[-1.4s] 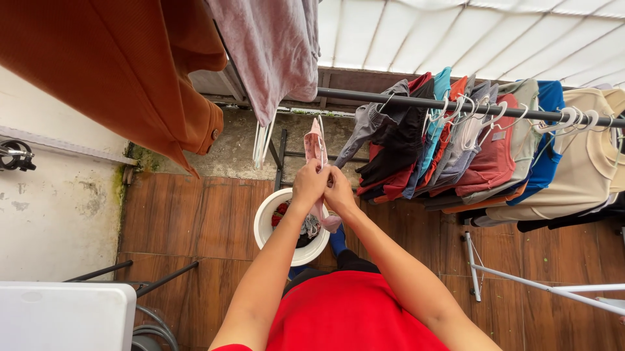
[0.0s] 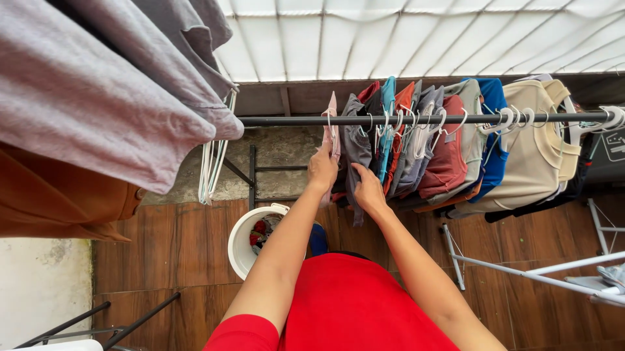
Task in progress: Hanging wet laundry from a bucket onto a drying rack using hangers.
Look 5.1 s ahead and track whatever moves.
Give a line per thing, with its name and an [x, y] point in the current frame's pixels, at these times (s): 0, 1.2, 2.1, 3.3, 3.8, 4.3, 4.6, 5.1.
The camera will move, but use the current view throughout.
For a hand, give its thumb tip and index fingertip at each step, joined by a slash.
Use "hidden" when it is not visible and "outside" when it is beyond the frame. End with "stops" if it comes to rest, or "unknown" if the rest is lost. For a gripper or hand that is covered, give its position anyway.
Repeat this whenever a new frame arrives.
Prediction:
pink garment: [331, 141] [310, 150] stops
lavender patterned shorts: hidden [286, 237] [286, 237] [266, 240] [265, 250] [271, 243] [263, 245] [244, 277]
left hand: [333, 154]/[330, 148] [251, 241]/[251, 231] [264, 248]/[264, 244] [262, 241]/[271, 247] [263, 282]/[270, 270] [261, 261]/[263, 242] [241, 253]/[243, 242] [231, 311]/[249, 302]
right hand: [362, 183]/[354, 162] [288, 245]/[288, 232] [285, 242]/[289, 232] [281, 253]/[275, 251] [296, 255]/[286, 260] [263, 274]/[266, 251] [283, 255]/[291, 238] [281, 222]/[255, 244]

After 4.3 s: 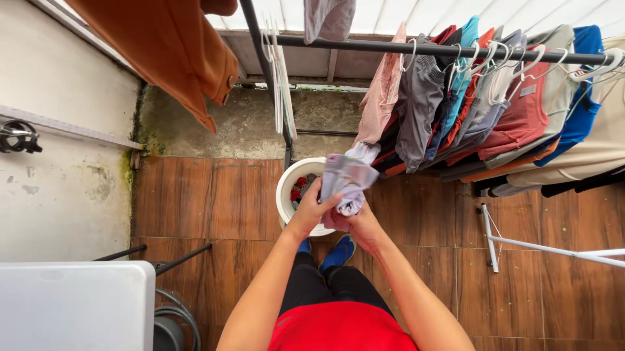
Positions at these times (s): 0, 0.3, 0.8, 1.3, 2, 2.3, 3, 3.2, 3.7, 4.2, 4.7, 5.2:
lavender patterned shorts: [347, 180] [339, 182] [333, 200] [330, 198] [344, 184] [320, 183] [250, 192] [238, 191] [276, 168] [292, 176] stops
left hand: [339, 195]/[338, 179] [319, 185]/[320, 176] [316, 234]/[335, 226] [293, 179]/[301, 181] [295, 161]/[296, 159] [322, 196]/[318, 168] [267, 164]/[265, 164] [266, 162]/[264, 165] [276, 154]/[273, 157] [291, 156]/[285, 158] [292, 160]/[286, 161] [294, 161]/[288, 161]
right hand: [335, 212]/[337, 192] [358, 195]/[363, 181] [360, 159]/[328, 182] [367, 190]/[358, 183] [395, 167]/[389, 165] [335, 169]/[333, 166] [271, 111]/[277, 104] [268, 108]/[283, 110] [289, 111]/[296, 105] [294, 106]/[299, 110] [302, 100]/[306, 106] [304, 103]/[308, 107]

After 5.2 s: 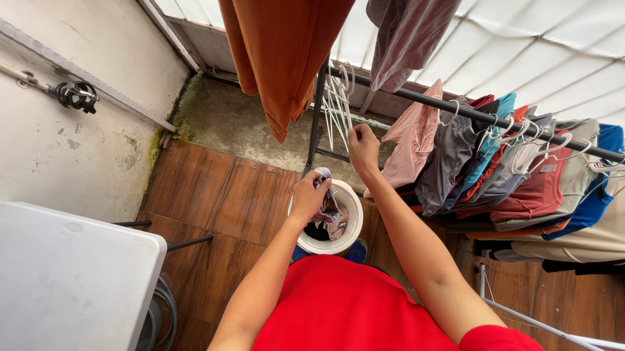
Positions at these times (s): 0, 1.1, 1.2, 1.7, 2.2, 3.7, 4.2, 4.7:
lavender patterned shorts: [322, 195] [358, 211] [360, 212] [360, 209] [363, 203] [351, 186] [349, 182] [337, 195]
pale pink hanger: [345, 109] [368, 192] [369, 192] [409, 185] [428, 183] [365, 170] [365, 170] [374, 179]
left hand: [329, 179]/[322, 177] [370, 181]/[376, 179] [367, 179]/[370, 186] [379, 186]/[374, 173] [365, 172]/[369, 160] [310, 149]/[306, 144] [306, 141]/[304, 136] [346, 166]/[351, 158]
right hand: [351, 127]/[353, 132] [409, 238]/[406, 242] [413, 238]/[412, 240] [445, 195]/[428, 189] [442, 182]/[429, 190] [387, 172]/[383, 180] [387, 178]/[381, 184] [377, 178]/[367, 194]

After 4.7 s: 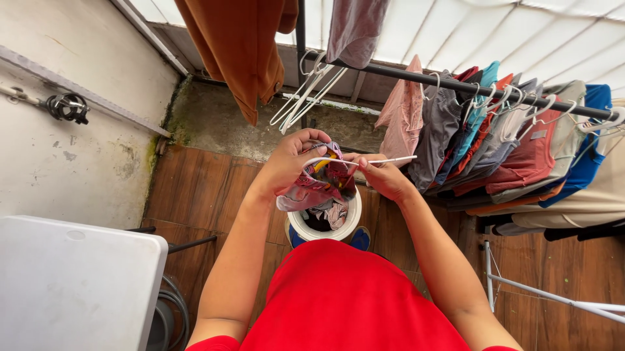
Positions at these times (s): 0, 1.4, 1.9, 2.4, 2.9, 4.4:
lavender patterned shorts: [320, 180] [344, 175] [333, 190] [330, 184] [330, 176] [346, 174]
pale pink hanger: [356, 162] [356, 158] [343, 165] [339, 169] [340, 166] [348, 163]
left hand: [325, 149]/[329, 141] [311, 152]/[317, 148] [281, 147]/[280, 143] [287, 144]/[286, 139] [273, 152]/[276, 145] [320, 160]/[301, 161]
right hand: [359, 160]/[351, 178] [382, 165]/[376, 169] [369, 176]/[376, 183] [361, 179]/[373, 184] [363, 173]/[372, 180] [387, 160]/[383, 161]

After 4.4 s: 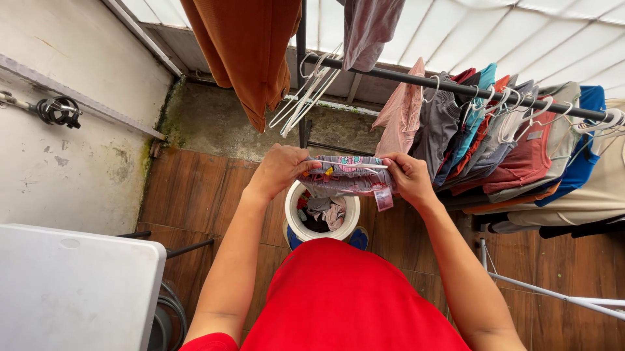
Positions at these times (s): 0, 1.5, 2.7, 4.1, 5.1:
lavender patterned shorts: [345, 176] [372, 156] [367, 114] stops
pale pink hanger: [347, 165] [384, 126] [380, 94] stops
left hand: [320, 164]/[300, 164] [359, 162]/[357, 135] [321, 198]/[319, 187] [302, 227]/[301, 223] [308, 214]/[323, 215]
right hand: [385, 161]/[381, 162] [388, 159]/[383, 160] [371, 176]/[377, 164] [316, 239]/[314, 233] [340, 226]/[333, 222]

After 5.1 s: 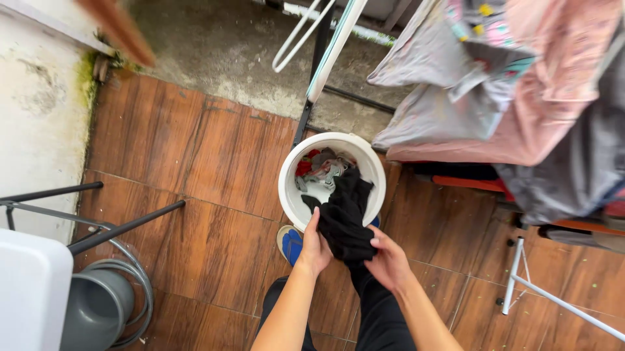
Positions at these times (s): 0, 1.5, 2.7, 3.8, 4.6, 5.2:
black garment: [346, 219] [558, 350] [504, 280] [225, 227] [349, 205] outside
pale pink hanger: hidden hidden hidden [369, 31] [454, 178] outside
left hand: [317, 208]/[341, 208] [427, 332]/[426, 250] [430, 347]/[430, 316] [246, 197]/[257, 184] [465, 237]/[427, 140] outside
right hand: [373, 241]/[360, 231] outside [570, 257]/outside [329, 0]/outside [483, 248]/[478, 269] outside

